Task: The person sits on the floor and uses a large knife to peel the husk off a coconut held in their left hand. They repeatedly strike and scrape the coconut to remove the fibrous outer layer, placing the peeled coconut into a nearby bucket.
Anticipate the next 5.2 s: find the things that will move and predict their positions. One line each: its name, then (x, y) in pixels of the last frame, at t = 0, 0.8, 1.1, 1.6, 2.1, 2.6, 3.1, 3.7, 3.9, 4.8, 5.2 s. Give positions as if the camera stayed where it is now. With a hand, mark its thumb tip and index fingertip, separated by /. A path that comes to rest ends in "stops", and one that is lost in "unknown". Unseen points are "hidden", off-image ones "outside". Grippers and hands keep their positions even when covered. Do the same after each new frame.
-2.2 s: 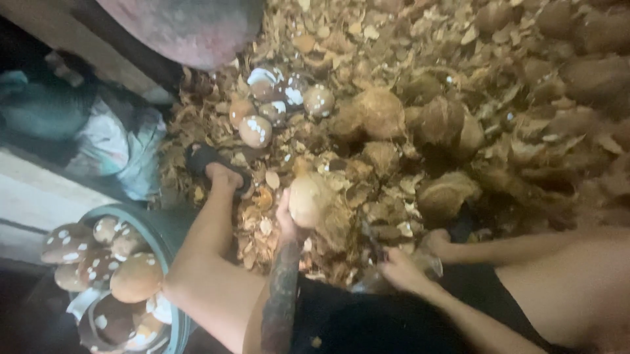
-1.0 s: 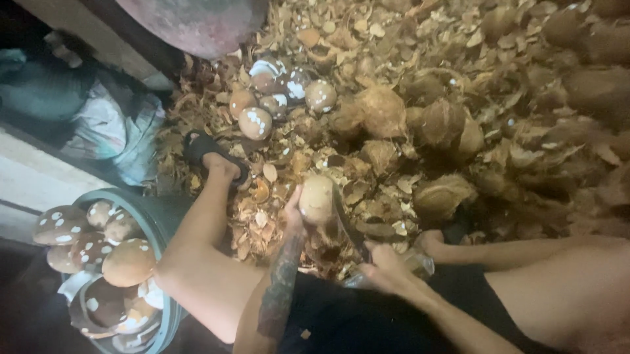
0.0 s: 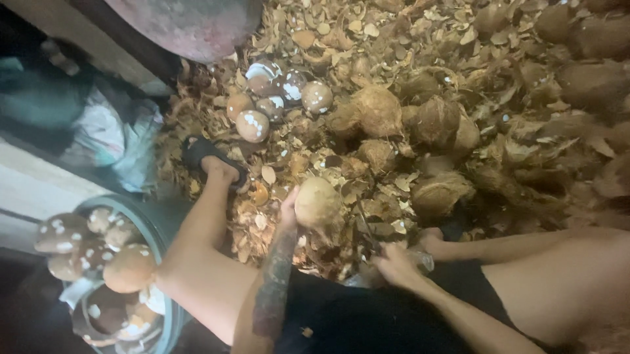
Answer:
round tan coconut with white nicks: (318, 203) (305, 204) (307, 209) (311, 203) (310, 200) (312, 199) (303, 192) (295, 197) (303, 197) stops
large curved knife: (368, 229) (367, 241) (397, 244) (381, 201) (363, 210) (349, 226) (354, 211) (365, 226) (415, 207) (380, 233) (349, 227)
left hand: (292, 188)/(315, 190) (283, 188)/(301, 176) (289, 190)/(306, 191) (290, 186)/(308, 186) (295, 184)/(309, 183) (296, 190)/(306, 177) (288, 188)/(301, 175) (281, 180)/(296, 168) (299, 194)/(293, 173) (282, 187)/(300, 183) (296, 194)/(308, 184)
right hand: (371, 266)/(368, 264) (365, 265)/(360, 264) (371, 282)/(378, 276) (376, 265)/(374, 250) (372, 260)/(373, 255) (355, 267)/(355, 257) (339, 249)/(345, 240) (362, 257)/(364, 254) (362, 272)/(374, 262) (372, 261)/(374, 254) (369, 263)/(372, 267)

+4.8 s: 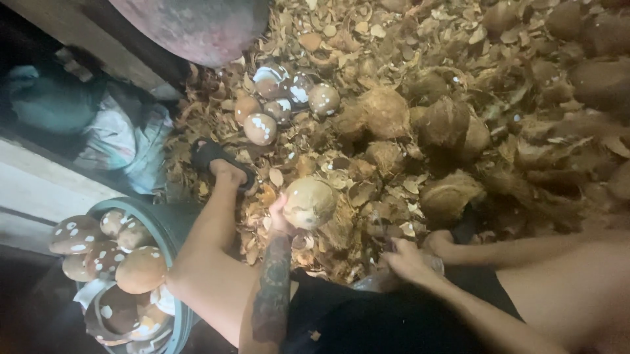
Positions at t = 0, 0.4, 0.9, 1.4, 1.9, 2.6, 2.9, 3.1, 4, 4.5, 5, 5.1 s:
round tan coconut with white nicks: (309, 203) (311, 200) (298, 187) (316, 193) (315, 191) (306, 192) (308, 192) (308, 195) (311, 191) (305, 193) (316, 193) (318, 191)
large curved knife: (387, 234) (356, 228) (330, 233) (454, 282) (385, 207) (337, 223) (433, 311) (381, 226) (361, 221) (362, 209) (505, 260) (408, 278)
left hand: (288, 186)/(307, 183) (302, 193)/(314, 184) (267, 185)/(300, 169) (301, 183)/(307, 176) (303, 181)/(301, 171) (274, 180)/(303, 174) (285, 178)/(307, 175) (278, 183)/(299, 176) (292, 191)/(303, 172) (273, 173)/(302, 164) (300, 186)/(310, 182) (303, 186)/(307, 179)
right hand: (379, 261)/(380, 254) (376, 264)/(379, 267) (362, 272)/(350, 254) (381, 305)/(378, 277) (365, 253)/(361, 245) (359, 272)/(355, 256) (375, 279)/(382, 272) (377, 259)/(376, 254) (358, 282)/(364, 274) (367, 262)/(365, 248) (389, 282)/(390, 275) (370, 268)/(371, 259)

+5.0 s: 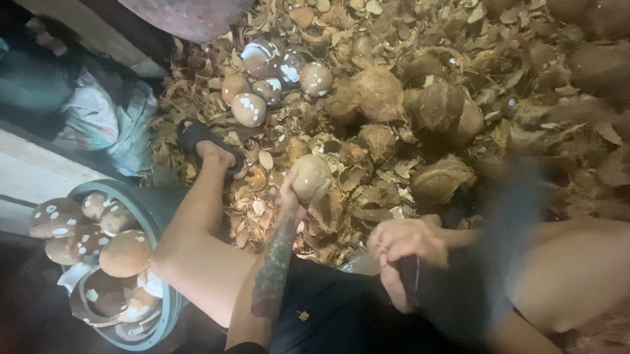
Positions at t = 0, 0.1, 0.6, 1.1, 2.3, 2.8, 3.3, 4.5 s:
large curved knife: (497, 246) (401, 262) (337, 208) (368, 235) (350, 214) (363, 229) (440, 291) (353, 220)
left hand: (294, 170)/(304, 166) (296, 170)/(301, 163) (302, 168)/(306, 160) (292, 162)/(305, 164) (298, 164)/(314, 166) (294, 163)/(312, 163) (300, 169)/(310, 166) (279, 170)/(300, 165)
right hand: (382, 266)/(383, 259) (363, 253)/(365, 244) (339, 255)/(335, 251) (357, 249)/(360, 238) (359, 243)/(362, 237) (356, 249)/(359, 241) (353, 248)/(356, 261) (360, 261)/(360, 258)

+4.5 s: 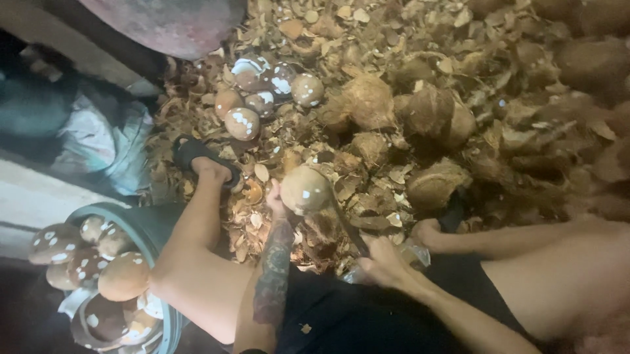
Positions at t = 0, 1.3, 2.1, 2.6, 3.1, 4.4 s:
round tan coconut with white nicks: (305, 190) (307, 188) (301, 184) (297, 176) (277, 148) (267, 81)
large curved knife: (349, 228) (351, 220) (342, 212) (358, 198) (325, 165) (368, 129)
left hand: (273, 181)/(295, 175) (282, 179)/(290, 176) (277, 174)/(297, 168) (268, 166)/(289, 161) (266, 135)/(261, 140) (287, 91)/(256, 65)
right hand: (358, 269)/(359, 266) (358, 258)/(350, 248) (361, 258)/(360, 251) (360, 252)/(360, 250) (333, 216)/(333, 218) (377, 151)/(377, 155)

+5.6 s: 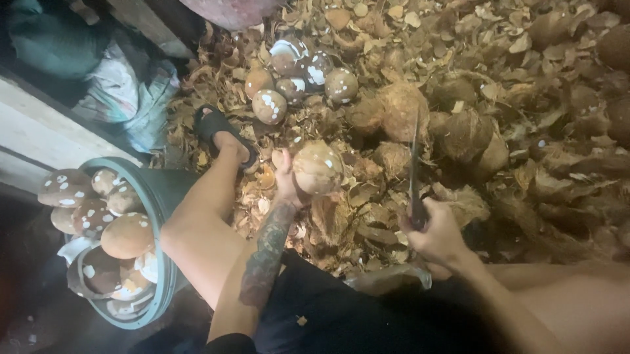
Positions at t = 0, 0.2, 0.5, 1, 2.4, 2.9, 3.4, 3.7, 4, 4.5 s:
round tan coconut with white nicks: (317, 168) (315, 182) (317, 190) (321, 194) (315, 187) (314, 188) (309, 184) (321, 189) (328, 191) (320, 185)
large curved knife: (414, 177) (401, 211) (499, 312) (389, 234) (384, 215) (370, 230) (366, 235) (434, 291) (353, 223) (422, 318)
left hand: (288, 146)/(320, 148) (290, 162)/(315, 161) (305, 178)/(316, 171) (307, 171)/(324, 175) (290, 172)/(314, 171) (285, 167)/(310, 175) (274, 170)/(306, 161) (308, 175)/(319, 178) (313, 175)/(328, 175) (298, 173)/(318, 165)
right hand: (402, 235)/(403, 225) (382, 258)/(387, 251) (380, 300)/(391, 305) (361, 272)/(361, 266) (350, 283)/(358, 273) (363, 266)/(361, 259) (354, 262)/(357, 260) (358, 300)/(367, 286) (348, 262)/(354, 261) (353, 263)/(356, 254)

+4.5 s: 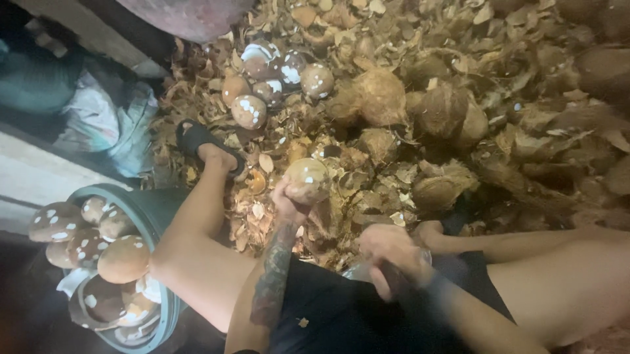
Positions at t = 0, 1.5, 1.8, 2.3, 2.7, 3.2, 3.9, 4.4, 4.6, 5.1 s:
round tan coconut with white nicks: (308, 181) (307, 186) (306, 180) (308, 181) (310, 180) (317, 184) (309, 177) (316, 174) (322, 181) (321, 182)
large curved knife: (423, 290) (364, 200) (344, 211) (397, 272) (382, 203) (364, 213) (366, 249) (365, 233) (350, 205) (359, 195)
left hand: (285, 172)/(304, 162) (280, 170)/(302, 168) (281, 171)/(299, 166) (284, 169)/(306, 165) (285, 166)/(301, 163) (292, 172)/(306, 166) (284, 172)/(301, 163) (299, 165)/(310, 161) (302, 170)/(317, 163) (296, 174)/(313, 164)
right hand: (348, 248)/(351, 240) (355, 249)/(358, 247) (351, 257)/(352, 235) (364, 277)/(365, 253) (397, 269)/(382, 251) (353, 240)/(359, 249) (353, 251)/(352, 246) (355, 251)/(352, 243) (355, 256)/(354, 253) (343, 234)/(351, 234)

